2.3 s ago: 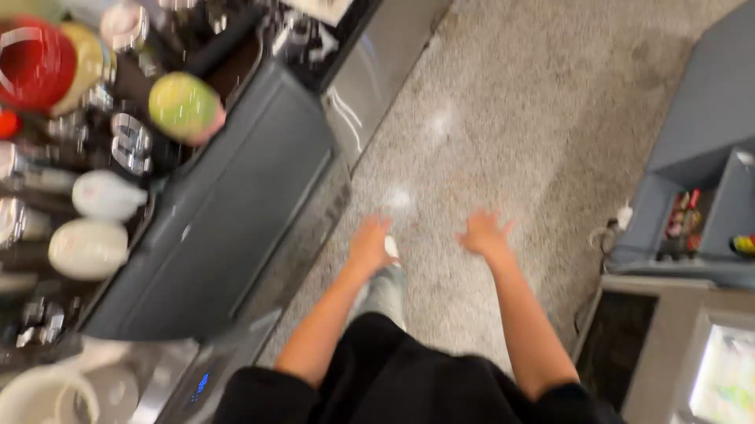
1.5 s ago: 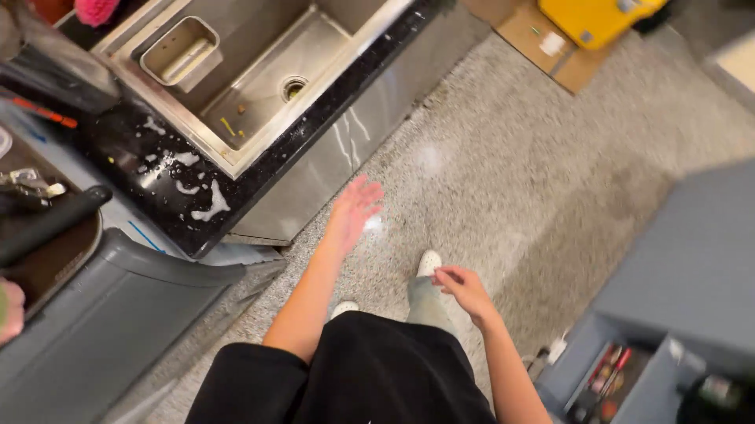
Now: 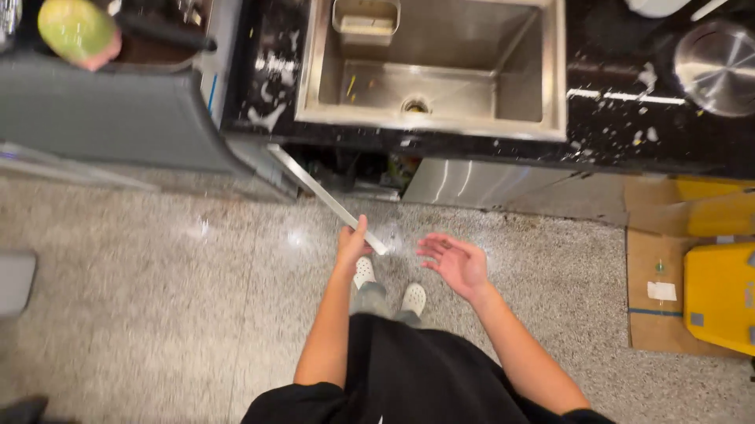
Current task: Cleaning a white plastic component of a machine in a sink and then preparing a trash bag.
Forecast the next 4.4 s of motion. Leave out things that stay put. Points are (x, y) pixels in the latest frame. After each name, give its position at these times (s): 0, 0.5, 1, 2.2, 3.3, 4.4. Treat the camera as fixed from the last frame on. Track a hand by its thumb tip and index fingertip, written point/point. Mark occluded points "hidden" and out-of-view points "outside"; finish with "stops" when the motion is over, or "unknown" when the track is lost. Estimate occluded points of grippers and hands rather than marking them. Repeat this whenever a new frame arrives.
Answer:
stainless steel cabinet door: (324, 203) (279, 221) (238, 233) stops
black trash bag: hidden hidden hidden (389, 215) (381, 191) (377, 193)
left hand: (361, 218)/(365, 230) (281, 268)/(237, 273) (343, 245)/(334, 235) (375, 223)/(380, 219) (383, 201)/(382, 199) (370, 199)/(372, 197)
right hand: (451, 239)/(427, 237) (398, 249)/(381, 252) (372, 212)/(369, 210) (379, 178)/(374, 176) (394, 197)/(396, 194) (393, 194)/(390, 192)

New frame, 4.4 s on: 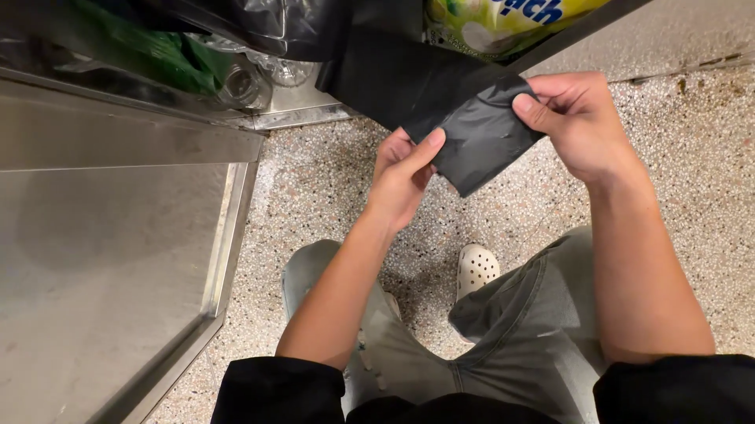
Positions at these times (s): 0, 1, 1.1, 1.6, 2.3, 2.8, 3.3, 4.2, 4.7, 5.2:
black trash bag: (454, 112) (456, 120) (459, 124) (488, 188) (500, 170) (530, 172) (504, 116) (676, 352) hidden hidden
roll of black trash bags: (377, 29) (377, 29) (377, 29) (377, 29) (385, 60) (372, 59) (405, 10) (407, 18) stops
left hand: (439, 138)/(442, 130) (484, 175)/(485, 168) (494, 193)/(491, 184) (483, 159)/(478, 144) (462, 206)/(464, 141) (376, 93)/(364, 86) outside outside/(626, 402) unknown
right hand: (515, 103)/(501, 96) (515, 115)/(505, 108) (515, 124)/(508, 114) (491, 173)/(485, 163) (496, 158)/(494, 131) (525, 169)/(523, 159) (577, 41)/(544, 48) outside/(680, 242) unknown

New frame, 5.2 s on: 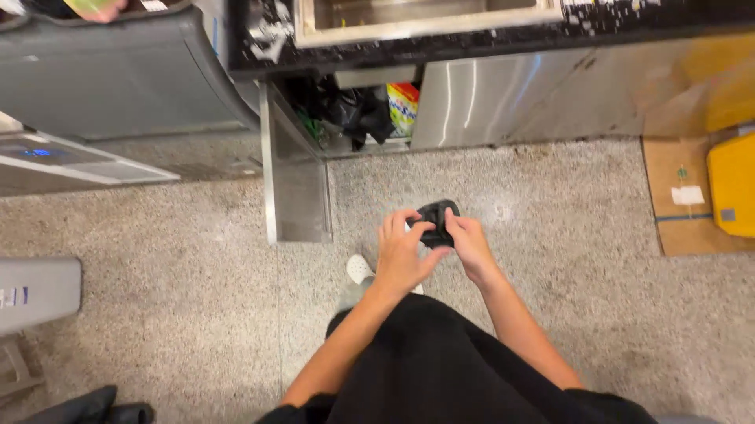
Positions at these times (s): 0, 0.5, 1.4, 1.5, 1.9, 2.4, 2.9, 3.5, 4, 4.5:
black trash bag: (436, 224) (455, 245) (404, 217) (402, 208) (399, 211) (438, 257) (467, 272) (482, 281) (442, 261) (382, 231)
left hand: (445, 252)/(430, 227) (453, 271)/(446, 269) (399, 178)/(396, 181) (405, 182)/(401, 184) (416, 188)/(400, 156) (453, 231)/(449, 229) (456, 253)/(453, 248) (459, 251)/(455, 247) (416, 217)/(422, 224) (337, 211)/(333, 181)
right hand: (447, 216)/(433, 224) (454, 256)/(451, 247) (421, 241)/(437, 216) (410, 232)/(439, 196) (423, 222)/(425, 220) (453, 244)/(454, 245) (503, 262)/(502, 258) (515, 272)/(513, 269) (484, 250)/(477, 241) (420, 222)/(426, 214)

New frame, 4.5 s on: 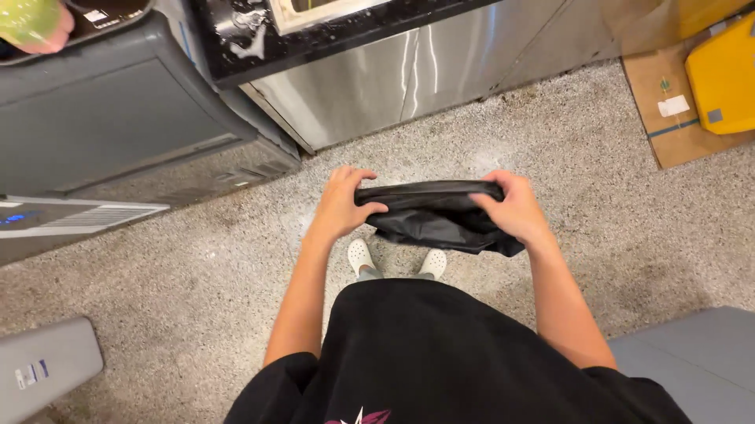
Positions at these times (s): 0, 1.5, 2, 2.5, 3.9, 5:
black trash bag: (436, 217) (448, 257) (434, 210) (339, 243) (243, 199) (187, 183)
left hand: (385, 208)/(373, 178) (401, 233)/(395, 230) (355, 204)/(352, 194) (255, 239)/(269, 242) (239, 209)/(231, 169) (126, 217)/(59, 174)
right hand: (474, 198)/(476, 188) (500, 235)/(501, 238) (510, 188)/(508, 189) (399, 204)/(400, 210) (228, 159)/(240, 157) (252, 173)/(252, 168)

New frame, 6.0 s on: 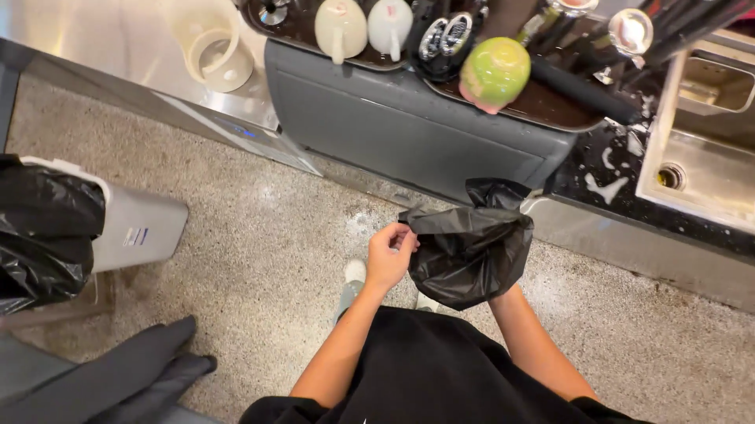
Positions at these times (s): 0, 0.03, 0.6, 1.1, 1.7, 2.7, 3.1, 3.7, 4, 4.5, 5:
black trash bag: (468, 250) (466, 246) (466, 241) (533, 262) (521, 246) (283, 190) (292, 148) (224, 80) (261, 104) (250, 118) (230, 105)
black plastic rod: (584, 90) (584, 90) (584, 90) (596, 89) (610, 102) (235, 143) (253, 119) (196, 131) (169, 116) outside (149, 121)
left hand: (415, 235)/(414, 237) (411, 233)/(411, 235) (449, 159)/(452, 155) (589, 86)/(594, 79) (578, 123)/(598, 107) (231, 145)/(246, 148) (249, 118)/(260, 122) (186, 128)/(200, 131) (163, 121)/(175, 124) outside (139, 122)/(156, 123)
right hand: (510, 227)/(500, 226) (508, 224)/(497, 223) (480, 265)/(471, 261) (558, 244)/(543, 240) (558, 220)/(543, 225) (273, 137)/(270, 143) (283, 96)/(281, 101) (212, 36)/(193, 32) (256, 68)/(247, 65) (239, 84)/(234, 82) (221, 67)/(217, 82)

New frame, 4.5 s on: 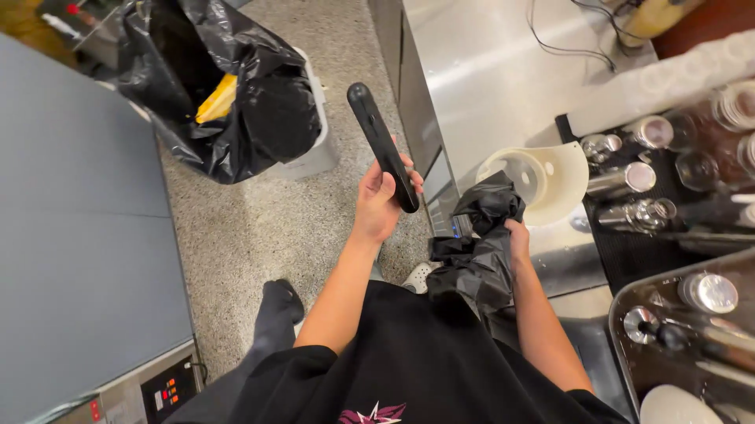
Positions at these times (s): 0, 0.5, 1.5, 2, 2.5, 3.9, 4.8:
black trash bag: (478, 247) (486, 249) (475, 258) (467, 260) (467, 269) (461, 266) (450, 274)
black plastic rod: (383, 147) (433, 217) (445, 202) (464, 194) (478, 185) (491, 185) (492, 192)
white plastic machine component: (533, 183) (533, 183) (533, 183) (533, 183) (533, 183) (533, 183) (506, 199)
left hand: (390, 175)/(400, 142) (426, 217)/(430, 218) (437, 212)/(429, 225) (449, 203)/(450, 212) (446, 217)/(446, 202) (448, 199)/(451, 212) (442, 216)/(448, 217)
right hand: (505, 223)/(502, 211) (517, 222)/(500, 222) (511, 251)/(510, 250) (490, 258)/(501, 261) (499, 264)/(502, 262) (489, 257)/(493, 258) (480, 259)/(483, 257)

